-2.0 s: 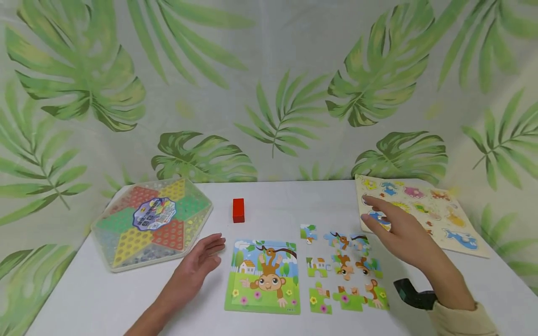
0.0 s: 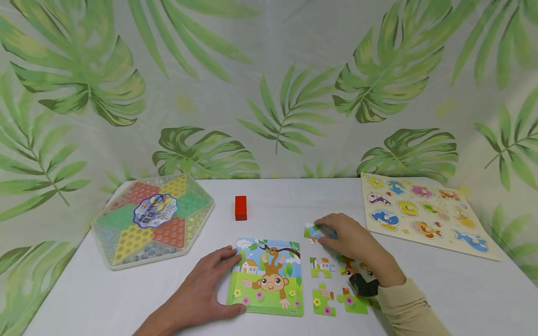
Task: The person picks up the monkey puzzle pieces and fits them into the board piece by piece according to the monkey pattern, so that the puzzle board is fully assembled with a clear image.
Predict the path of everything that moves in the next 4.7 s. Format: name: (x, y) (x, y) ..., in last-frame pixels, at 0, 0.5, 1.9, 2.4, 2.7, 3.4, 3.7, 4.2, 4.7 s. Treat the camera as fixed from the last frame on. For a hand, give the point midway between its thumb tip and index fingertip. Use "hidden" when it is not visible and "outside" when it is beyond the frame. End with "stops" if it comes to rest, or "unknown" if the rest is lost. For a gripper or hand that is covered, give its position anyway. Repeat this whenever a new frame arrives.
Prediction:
puzzle piece with cloud and treetop: (312, 231) (312, 231) (312, 231) (313, 232) (312, 232) (311, 231) (302, 228) (290, 224) (278, 229)
right hand: (319, 231) (319, 232) (320, 231) (319, 231) (319, 232) (317, 228) (310, 227) (298, 224) (286, 228)

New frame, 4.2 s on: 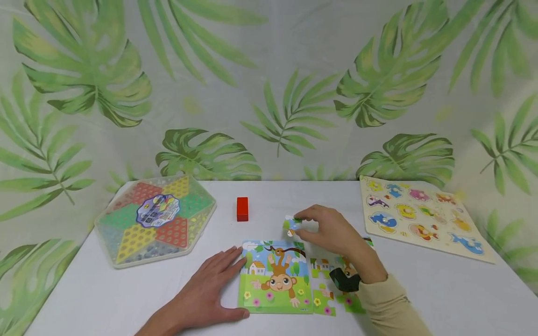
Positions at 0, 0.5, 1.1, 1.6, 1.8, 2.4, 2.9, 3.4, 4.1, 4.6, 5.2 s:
puzzle piece with cloud and treetop: (291, 225) (280, 230) (273, 238) (264, 249) (258, 253) (253, 254) stops
right hand: (299, 225) (287, 229) (280, 237) (271, 247) (267, 250) (262, 253) (261, 254) (260, 254) (270, 248) (286, 242) (307, 233)

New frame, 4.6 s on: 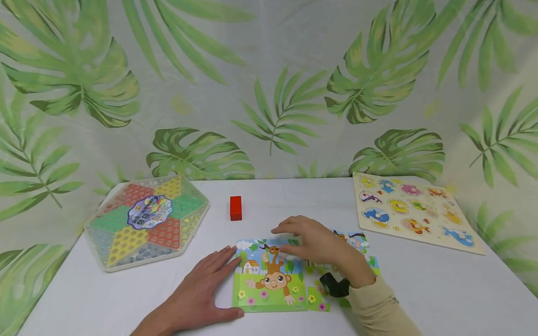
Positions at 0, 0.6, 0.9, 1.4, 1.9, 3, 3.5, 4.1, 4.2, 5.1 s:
right hand: (280, 240) (301, 231) (308, 229) (322, 227) (331, 229) (337, 237) stops

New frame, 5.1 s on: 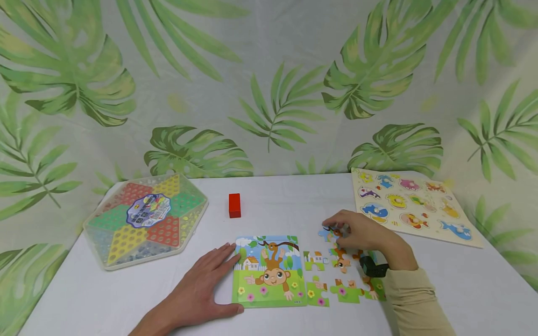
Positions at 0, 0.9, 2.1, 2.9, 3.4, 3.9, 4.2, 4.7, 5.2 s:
puzzle piece with monkey tail on branch: (332, 233) (332, 233) (327, 228) (317, 227) (307, 230) (297, 235) (290, 238) (279, 244) (271, 247)
right hand: (333, 231) (332, 232) (329, 227) (318, 225) (309, 229) (299, 232) (294, 236) (284, 242) (277, 247)

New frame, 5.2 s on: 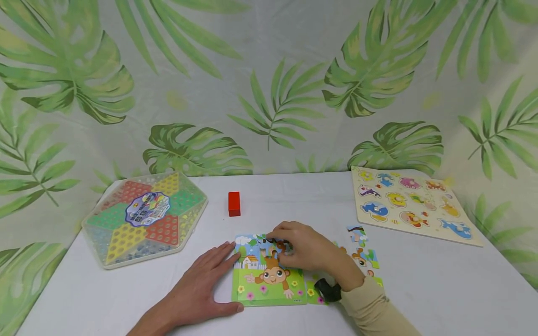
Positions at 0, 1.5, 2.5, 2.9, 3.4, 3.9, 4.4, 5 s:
right hand: (277, 245) (268, 246) (267, 248) (273, 241) (291, 214) (318, 214) (339, 219) (355, 222)

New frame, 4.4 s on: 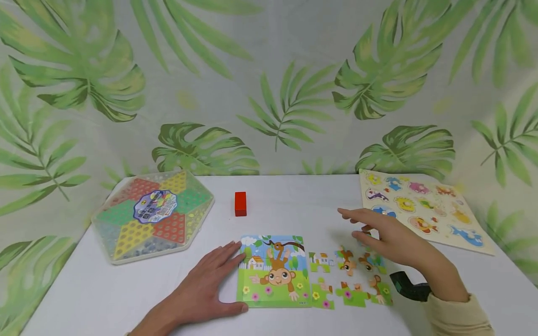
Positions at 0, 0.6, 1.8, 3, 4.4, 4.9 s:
right hand: (347, 222) (362, 226) (362, 235) (363, 238) (362, 237) (360, 233)

